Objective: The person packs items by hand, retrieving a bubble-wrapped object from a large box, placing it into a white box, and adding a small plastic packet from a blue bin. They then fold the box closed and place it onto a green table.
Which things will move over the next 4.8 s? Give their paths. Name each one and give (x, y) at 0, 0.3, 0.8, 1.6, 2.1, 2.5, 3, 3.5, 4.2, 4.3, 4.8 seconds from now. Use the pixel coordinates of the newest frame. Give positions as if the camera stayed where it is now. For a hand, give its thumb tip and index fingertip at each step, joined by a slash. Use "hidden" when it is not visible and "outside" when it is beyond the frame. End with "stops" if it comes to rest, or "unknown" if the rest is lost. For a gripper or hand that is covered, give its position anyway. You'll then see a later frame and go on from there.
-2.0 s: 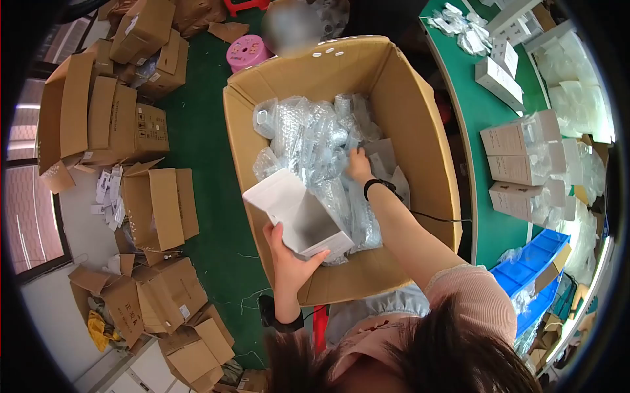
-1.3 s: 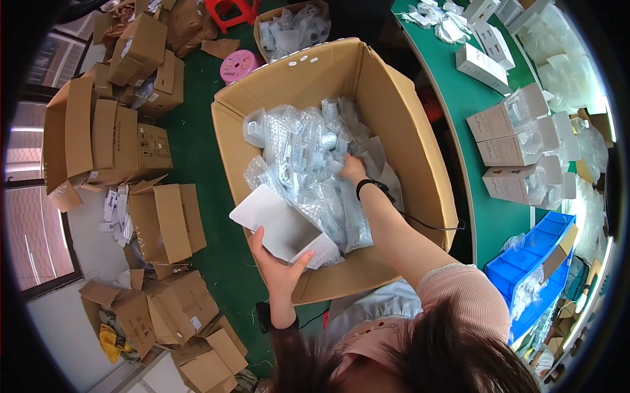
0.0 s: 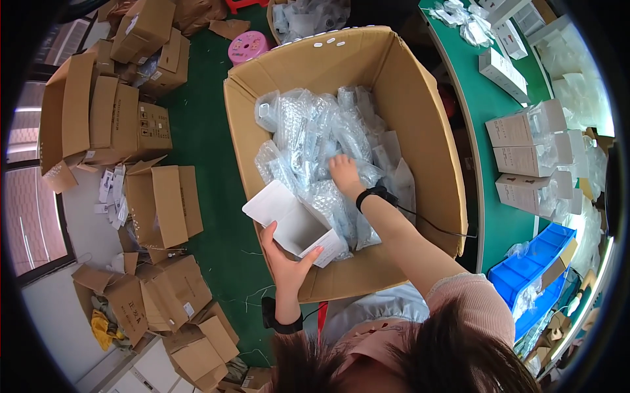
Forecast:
white product box: (297, 226) (297, 221) (442, 204) (526, 229) (526, 223) (527, 220) (532, 221) (536, 219) (528, 225) stops
white product box: (503, 76) (503, 76) (503, 76) (503, 76) (503, 76) (503, 76) (503, 76) (503, 76) (514, 74) (521, 79) (491, 223)
bubble-wrapped item: hidden (336, 143) (539, 213) (545, 244) (548, 237) (548, 237) (552, 238) (551, 236) (547, 231) stops
left hand: (318, 249)/(272, 223) (317, 249)/(271, 227) (470, 255)/(468, 212) (535, 255)/(552, 234) (543, 242)/(547, 235) (549, 233)/(550, 228) (549, 234)/(550, 230) (559, 251)/(568, 240) (499, 76)/(504, 53) (507, 84)/(508, 63) (472, 287)/(477, 258)
right hand: (335, 169)/(333, 156) (336, 164)/(340, 138) (568, 219)/(571, 201) (525, 248)/(522, 244) (561, 240)/(561, 239) (549, 250)/(551, 250) (536, 254)/(549, 245) (526, 227)/(530, 234) (505, 264)/(513, 256) (509, 261)/(515, 254) (495, 256)/(482, 211)

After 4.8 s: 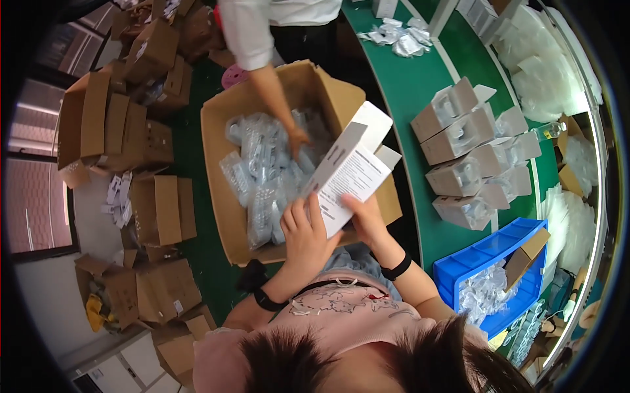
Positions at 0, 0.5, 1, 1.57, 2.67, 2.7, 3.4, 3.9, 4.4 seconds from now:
white product box: (346, 175) (191, 233) (176, 244) (206, 195) (491, 233) (492, 234) (473, 245) (473, 245) (477, 241)
bubble-wrapped item: hidden (248, 212) (255, 224) (318, 163) (517, 247) (516, 248) (471, 247) (471, 247) (475, 243)
small plastic packet: hidden hidden hidden hidden hidden hidden (491, 248) (507, 263) (470, 246)
left hand: (335, 228)/(310, 189) (207, 241)/(176, 226) (189, 249)/(162, 254) (226, 214)/(190, 204) (471, 261)/(484, 235) (473, 261)/(487, 237) (460, 254)/(471, 234) (469, 243)/(472, 236) (471, 236)/(472, 231)
right hand: (342, 196)/(347, 171) (257, 204)/(256, 187) (246, 216)/(250, 200) (328, 154)/(343, 139) (521, 247)/(537, 254) (520, 247)/(536, 256) (479, 257)/(484, 255) (508, 272)/(515, 266) (455, 260)/(465, 249)

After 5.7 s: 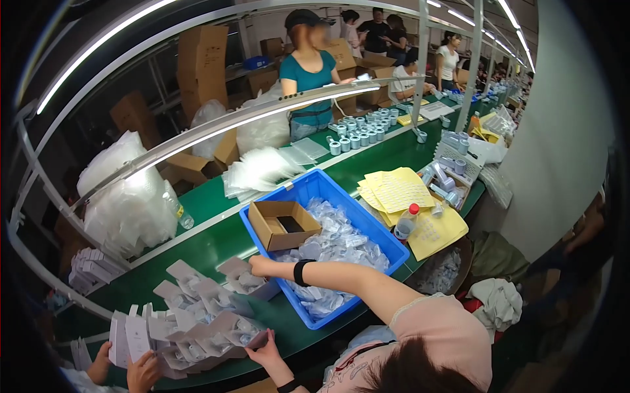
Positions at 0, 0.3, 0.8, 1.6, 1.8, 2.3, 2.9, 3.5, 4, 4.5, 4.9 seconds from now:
white product box: (248, 278) (235, 289) (239, 294) (246, 303) (249, 305) (244, 302) stops
white product box: hidden hidden hidden (153, 361) (153, 361) (153, 361) outside hidden hidden outside outside
bubble-wrapped item: (246, 281) (236, 292) (241, 297) (243, 307) stops
left hand: (241, 343)/(252, 333) (236, 344)/(247, 334) (241, 345)/(249, 335) (267, 356)/(270, 351) (274, 368)/(276, 361) outside outside unknown
right hand: (257, 270)/(253, 269) (244, 284)/(244, 281) (242, 295)/(249, 289) (251, 314)/(252, 303) (256, 308)/(257, 302) (275, 329)/(266, 325) outside outside outside unknown

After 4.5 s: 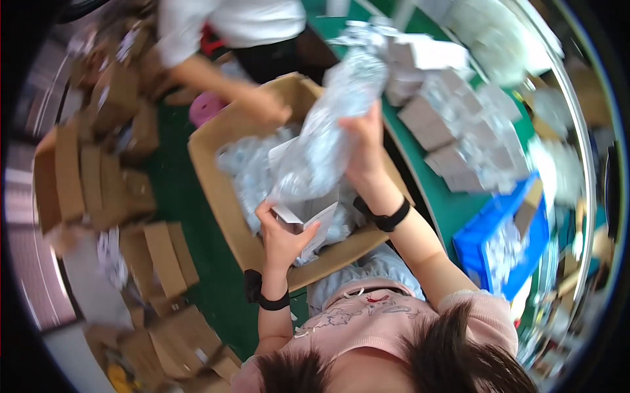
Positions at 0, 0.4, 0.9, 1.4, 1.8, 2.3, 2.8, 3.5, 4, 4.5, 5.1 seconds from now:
white product box: (305, 196) (453, 177) (480, 196) (472, 196) (469, 193) (501, 200) (492, 193) stops
white product box: hidden (440, 49) (440, 49) (440, 49) (440, 49) (440, 49) (440, 49) (394, 87) (266, 251) (241, 258) (304, 200)
bubble-wrapped item: (330, 128) (464, 185) (482, 201) (476, 201) (474, 198) (503, 202) hidden hidden hidden hidden hidden
bubble-wrapped item: hidden hidden hidden hidden hidden hidden hidden hidden (236, 172) (253, 157) (342, 142)
small plastic packet: hidden hidden hidden (515, 222) (483, 202) hidden hidden hidden hidden hidden hidden
left hand: (314, 224)/(272, 198) (454, 217)/(459, 180) (477, 216)/(485, 189) (479, 201)/(480, 194) (478, 195)/(476, 191) (501, 195)/(506, 188) (459, 237)/(463, 225) (337, 217)/(329, 197) (249, 256)/(225, 236) (249, 268)/(211, 264) (317, 219)/(281, 199)
right hand: (340, 121)/(353, 87) (484, 190)/(489, 175) (494, 222)/(497, 213) (510, 228)/(514, 219) (481, 219)/(483, 210) (497, 216)/(505, 205) (502, 209)/(509, 197) (396, 129)/(390, 113) (296, 264)/(267, 255) (251, 181)/(259, 165) (365, 114)/(377, 101)

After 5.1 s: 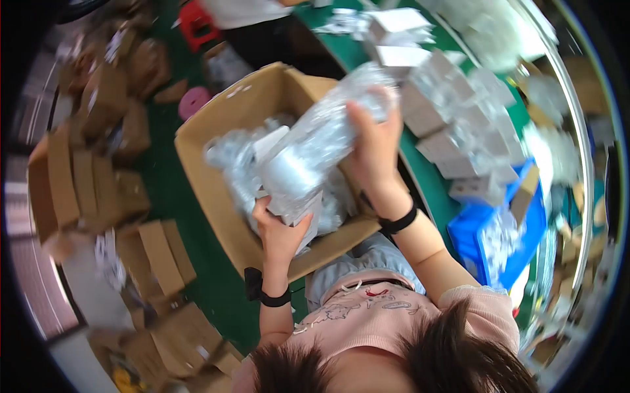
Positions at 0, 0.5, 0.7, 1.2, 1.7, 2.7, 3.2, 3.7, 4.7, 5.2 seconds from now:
white product box: (292, 196) (439, 165) (460, 175) (472, 185) (468, 177) (562, 171) (519, 152) stops
white product box: (399, 24) (399, 24) (399, 24) (399, 24) (399, 24) (399, 24) (396, 16) (449, 94) (231, 290) (277, 211)
bubble-wrapped item: (325, 136) (470, 177) (487, 189) (494, 195) (485, 184) (577, 183) (518, 155) hidden hidden hidden
bubble-wrapped item: hidden hidden hidden hidden hidden hidden hidden hidden (242, 172) (305, 152)
small plastic packet: hidden hidden hidden (504, 206) (480, 185) hidden hidden hidden hidden hidden
left hand: (306, 215)/(267, 197) (441, 199)/(447, 168) (460, 206)/(465, 174) (473, 201)/(481, 184) (469, 180)/(468, 174) (454, 71)/(447, 49) (400, 31)/(381, 4) (444, 157)/(419, 109) (248, 302)/(207, 306) (296, 238)/(241, 222)
right hand: (349, 105)/(361, 90) (491, 204)/(501, 177) (512, 208)/(514, 207) (499, 212)/(502, 205) (475, 203)/(480, 188) (575, 191)/(566, 186) (521, 161)/(514, 160) (530, 187)/(524, 154) (243, 207)/(241, 175) (314, 157)/(343, 100)

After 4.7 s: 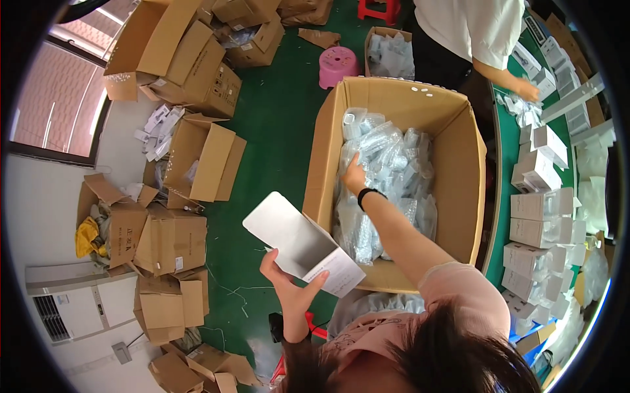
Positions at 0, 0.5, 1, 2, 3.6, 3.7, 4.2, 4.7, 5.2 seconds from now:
white product box: (305, 248) (427, 217) (528, 288) (517, 301) (516, 283) stops
bubble-wrapped item: (366, 149) (512, 194) (552, 306) (523, 314) (524, 290) stops
bubble-wrapped item: hidden hidden hidden hidden hidden hidden hidden (386, 209) (476, 263)
left hand: (324, 273)/(274, 249) (425, 246)/(410, 201) (508, 308)/(534, 284) (513, 307)/(519, 302) (524, 276)/(517, 275) (524, 290)/(521, 287) (365, 233)/(356, 220) (407, 261)/(407, 236) (537, 153)/(549, 126)
right hand: (341, 178)/(359, 151) (520, 203)/(535, 177) (544, 307)/(561, 307) (528, 343)/(533, 344) (500, 297)/(497, 286) (499, 298)/(495, 288) (396, 219)/(397, 214) (391, 206)/(404, 197) (476, 244)/(482, 207)

